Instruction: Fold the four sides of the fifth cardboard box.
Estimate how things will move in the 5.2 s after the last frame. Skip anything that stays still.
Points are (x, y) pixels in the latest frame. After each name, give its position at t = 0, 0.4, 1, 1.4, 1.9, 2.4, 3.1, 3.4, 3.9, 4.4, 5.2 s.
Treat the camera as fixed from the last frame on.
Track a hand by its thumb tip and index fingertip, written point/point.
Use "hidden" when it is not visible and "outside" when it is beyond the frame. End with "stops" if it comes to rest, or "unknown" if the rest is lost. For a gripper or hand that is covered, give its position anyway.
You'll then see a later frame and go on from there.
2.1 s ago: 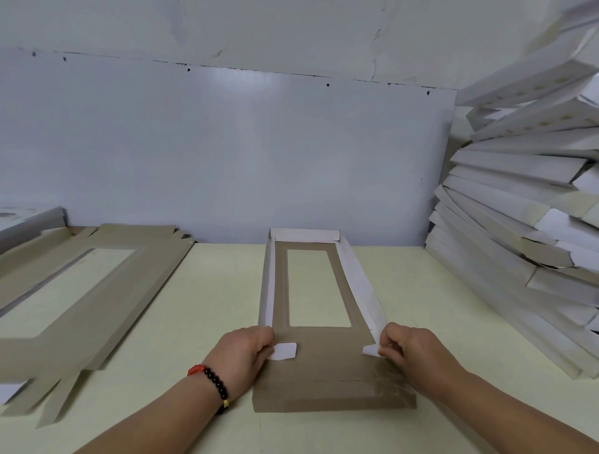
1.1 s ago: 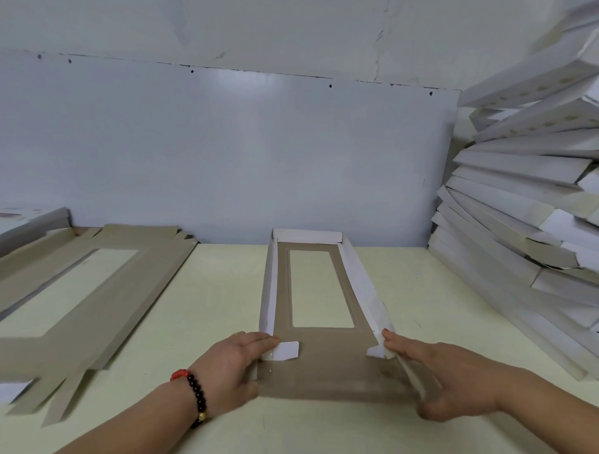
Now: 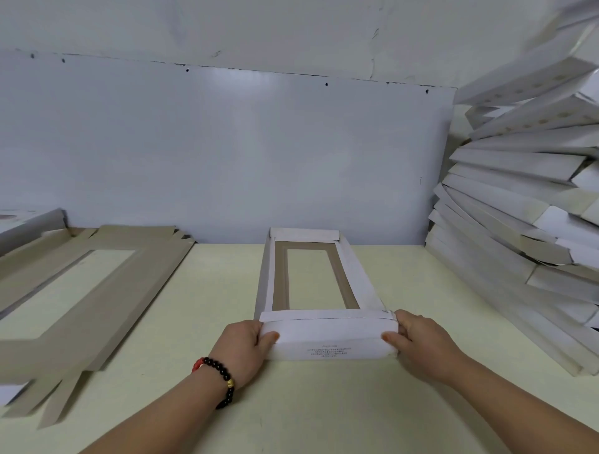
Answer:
left hand: (271, 328)/(259, 347) (272, 331)/(259, 316) (279, 347)/(277, 342) (279, 341)/(290, 338) (285, 347)/(289, 357) (266, 343)/(273, 352) (254, 345)/(262, 348) (258, 347)/(261, 346) (269, 358)/(274, 355) (264, 356)/(269, 357) (263, 355)/(274, 354)
right hand: (386, 333)/(394, 335) (388, 326)/(388, 313) (374, 345)/(377, 345) (353, 345)/(351, 337) (329, 355)/(338, 350) (373, 350)/(379, 347) (377, 352)/(386, 344) (378, 353)/(385, 346) (346, 324)/(337, 330) (287, 318)/(280, 319) (271, 335)/(260, 343)

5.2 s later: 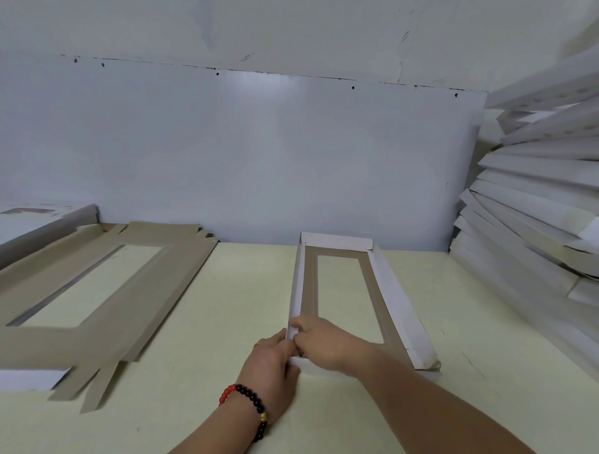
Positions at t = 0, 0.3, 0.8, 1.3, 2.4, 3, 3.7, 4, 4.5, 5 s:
white cardboard box lid with window: (346, 300) (342, 298) (321, 289) (322, 295) (372, 320) stops
left hand: (290, 355)/(300, 354) (274, 352)/(283, 358) (317, 369)/(331, 347) (343, 386)/(311, 377) (293, 365)/(287, 369) (278, 368)/(291, 358) (287, 369)/(280, 358) (284, 374)/(282, 366) (284, 370)/(274, 375) (283, 367)/(280, 370)
right hand: (298, 335)/(287, 343) (349, 375)/(344, 365) (346, 388)/(360, 382) (383, 333)/(354, 326) (435, 360)/(443, 363) (372, 377)/(389, 363) (286, 373)/(288, 373) (289, 372)/(289, 373) (288, 368)/(286, 366) (295, 367)/(295, 363)

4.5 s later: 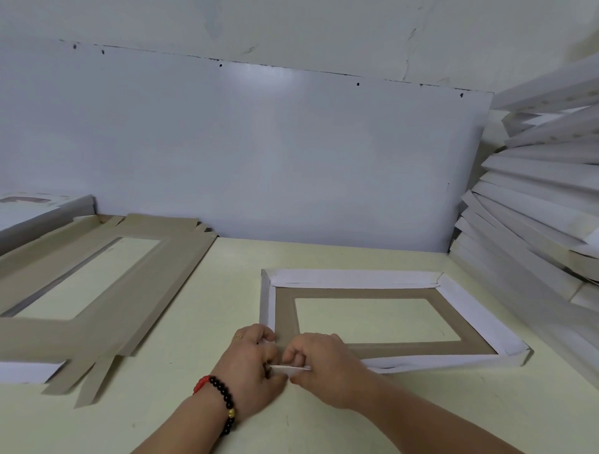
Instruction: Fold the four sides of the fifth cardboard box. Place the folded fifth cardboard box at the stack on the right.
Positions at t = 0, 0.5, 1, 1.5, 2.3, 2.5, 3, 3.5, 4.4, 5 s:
white cardboard box lid with window: (373, 320) (375, 320) (375, 320) (375, 319) (370, 321) (361, 319) (342, 287) hidden hidden (588, 70)
left hand: (283, 368)/(273, 373) (282, 365)/(278, 368) (284, 361)/(279, 361) (277, 364)/(271, 370) (247, 346)/(252, 318) (236, 338)/(239, 313) (186, 325)/(164, 295) unknown
right hand: (287, 366)/(285, 364) (293, 365)/(294, 361) (380, 358)/(383, 358) (505, 379)/(499, 371) (508, 393)/(510, 378) (496, 402)/(505, 380) (505, 293)/(480, 257) unknown

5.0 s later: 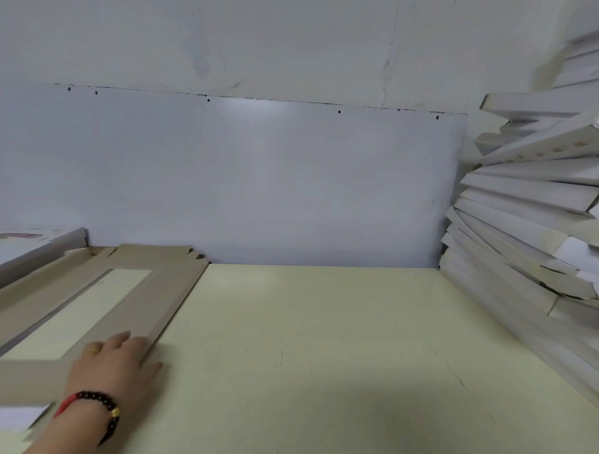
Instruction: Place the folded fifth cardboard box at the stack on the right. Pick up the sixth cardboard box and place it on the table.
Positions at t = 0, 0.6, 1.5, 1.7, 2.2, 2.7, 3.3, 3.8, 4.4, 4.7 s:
flat brown cardboard box blank with window: hidden hidden (82, 284) (115, 269) (227, 327) (319, 333) (322, 347) (323, 344) (328, 344) (329, 344)

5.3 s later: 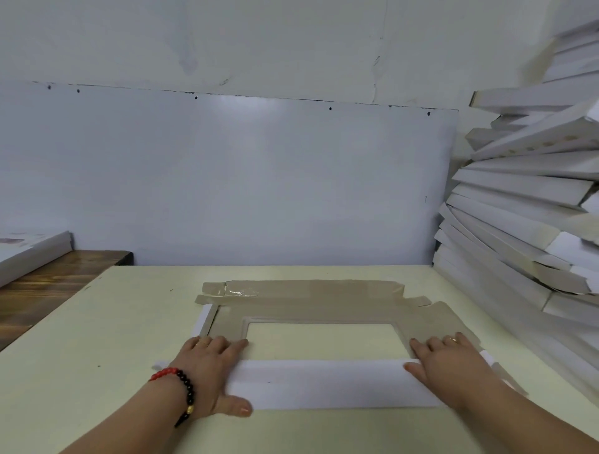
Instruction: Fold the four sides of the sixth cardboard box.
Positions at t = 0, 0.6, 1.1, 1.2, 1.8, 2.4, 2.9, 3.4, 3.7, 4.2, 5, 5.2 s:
flat brown cardboard box blank with window: (322, 344) (323, 345) (325, 349) (325, 349) (325, 348) (331, 350) (324, 338) (326, 339) (309, 353) (317, 352) stops
left hand: (251, 410)/(247, 339) (270, 405)/(255, 369) (300, 386)/(287, 359) (307, 383)/(302, 341) (251, 394)/(246, 349) (231, 386)/(224, 370) outside/(375, 433) (305, 370)/(297, 369) (275, 378)/(274, 382) outside/(296, 442) (288, 384)/(286, 344) (242, 376)/(241, 339)
right hand: (408, 360)/(413, 336) (358, 360)/(365, 349) (339, 389)/(336, 370) (322, 395)/(320, 377) (414, 385)/(410, 345) (472, 453)/(482, 423) (393, 428)/(404, 421) (424, 408)/(423, 408) (426, 414)/(431, 411) outside/(364, 428) (323, 384)/(327, 346) (369, 381)/(368, 345)

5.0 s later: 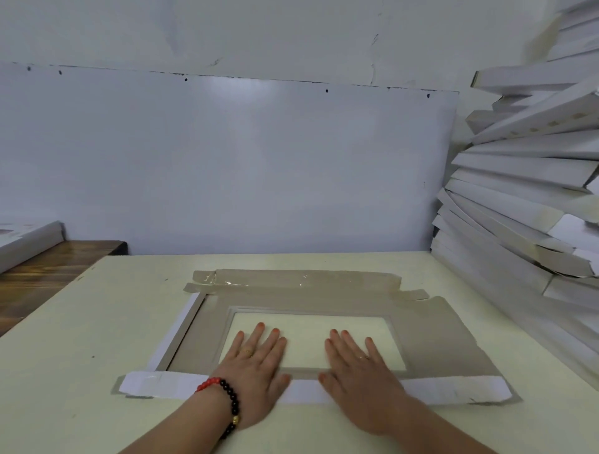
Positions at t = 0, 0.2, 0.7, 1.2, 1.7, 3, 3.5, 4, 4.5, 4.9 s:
flat brown cardboard box blank with window: (311, 342) (312, 340) (318, 337) (314, 326) (308, 336) (326, 341) (321, 332) stops
left hand: (286, 371)/(284, 332) (240, 364)/(238, 327) (219, 365)/(207, 357) outside/(341, 438) (231, 389)/(244, 410) (267, 385)/(271, 376) (298, 349)/(285, 347) (282, 344)/(280, 338) (230, 342)/(220, 328) (250, 354)/(236, 328)
right hand: (322, 371)/(326, 333) (368, 367)/(367, 331) (463, 425)/(462, 414) (378, 399)/(394, 451) (484, 346)/(438, 332) (405, 380)/(410, 377) (352, 335)/(358, 336) (330, 352)/(329, 321) (435, 341)/(430, 315) (429, 338)/(428, 313)

